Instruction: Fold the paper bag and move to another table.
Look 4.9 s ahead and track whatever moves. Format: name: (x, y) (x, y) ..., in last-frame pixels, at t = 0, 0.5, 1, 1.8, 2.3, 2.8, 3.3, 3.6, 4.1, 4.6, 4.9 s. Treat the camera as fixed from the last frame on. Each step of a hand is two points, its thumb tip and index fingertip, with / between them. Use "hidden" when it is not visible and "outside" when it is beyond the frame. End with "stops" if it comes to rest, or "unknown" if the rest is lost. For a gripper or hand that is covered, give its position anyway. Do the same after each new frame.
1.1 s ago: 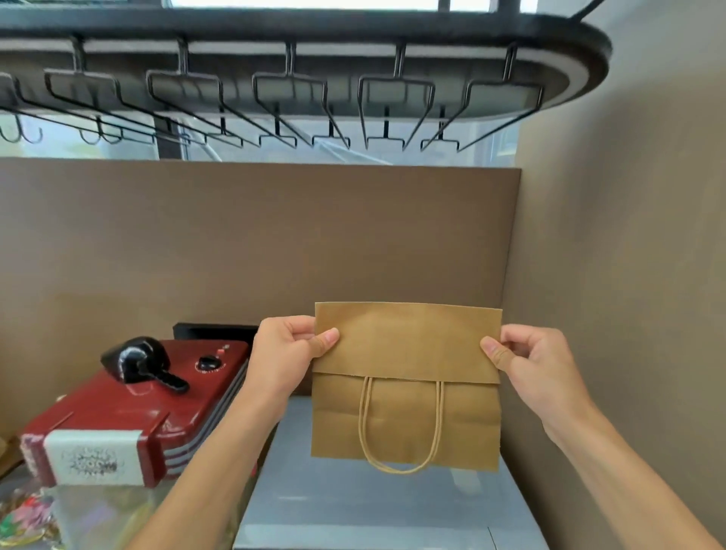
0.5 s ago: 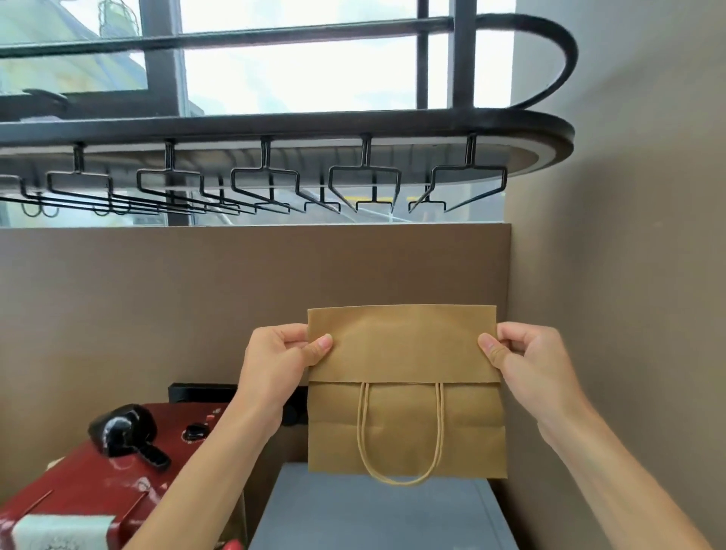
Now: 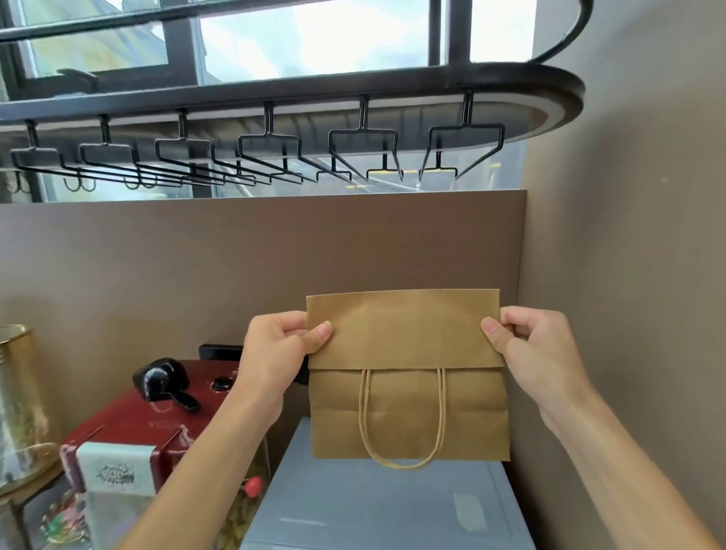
brown paper bag: (407, 375) (389, 489) outside hidden hidden outside outside outside outside outside outside
left hand: (328, 326)/(334, 322) (277, 397)/(286, 388) outside unknown
right hand: (483, 319)/(494, 344) (515, 408)/(521, 443) outside unknown

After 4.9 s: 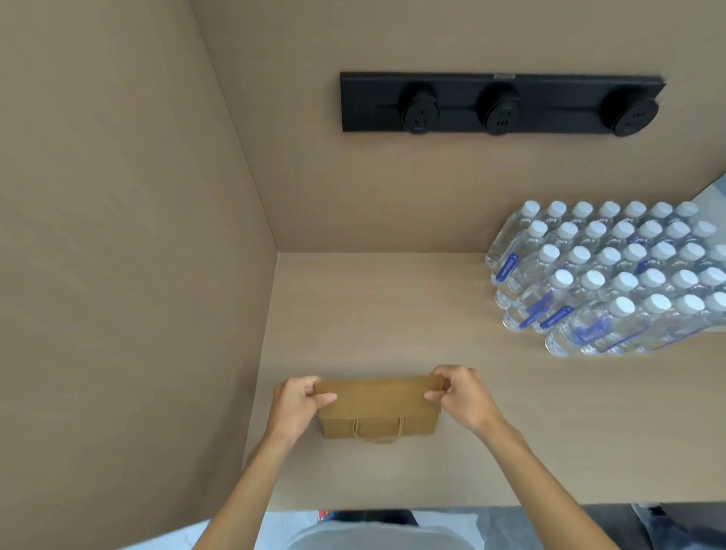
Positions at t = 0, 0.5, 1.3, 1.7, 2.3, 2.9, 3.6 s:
left hand: (333, 402)/(328, 402) (359, 393)/(359, 385) (342, 406)/(358, 398) (340, 394)/(362, 385) (334, 390)/(355, 387) (337, 379)/(344, 389) (325, 379)/(326, 392)
right hand: (429, 396)/(431, 395) (388, 395)/(384, 385) (397, 393)/(376, 376) (405, 390)/(387, 380) (422, 394)/(397, 374) (450, 392)/(406, 366) (443, 379)/(417, 365)

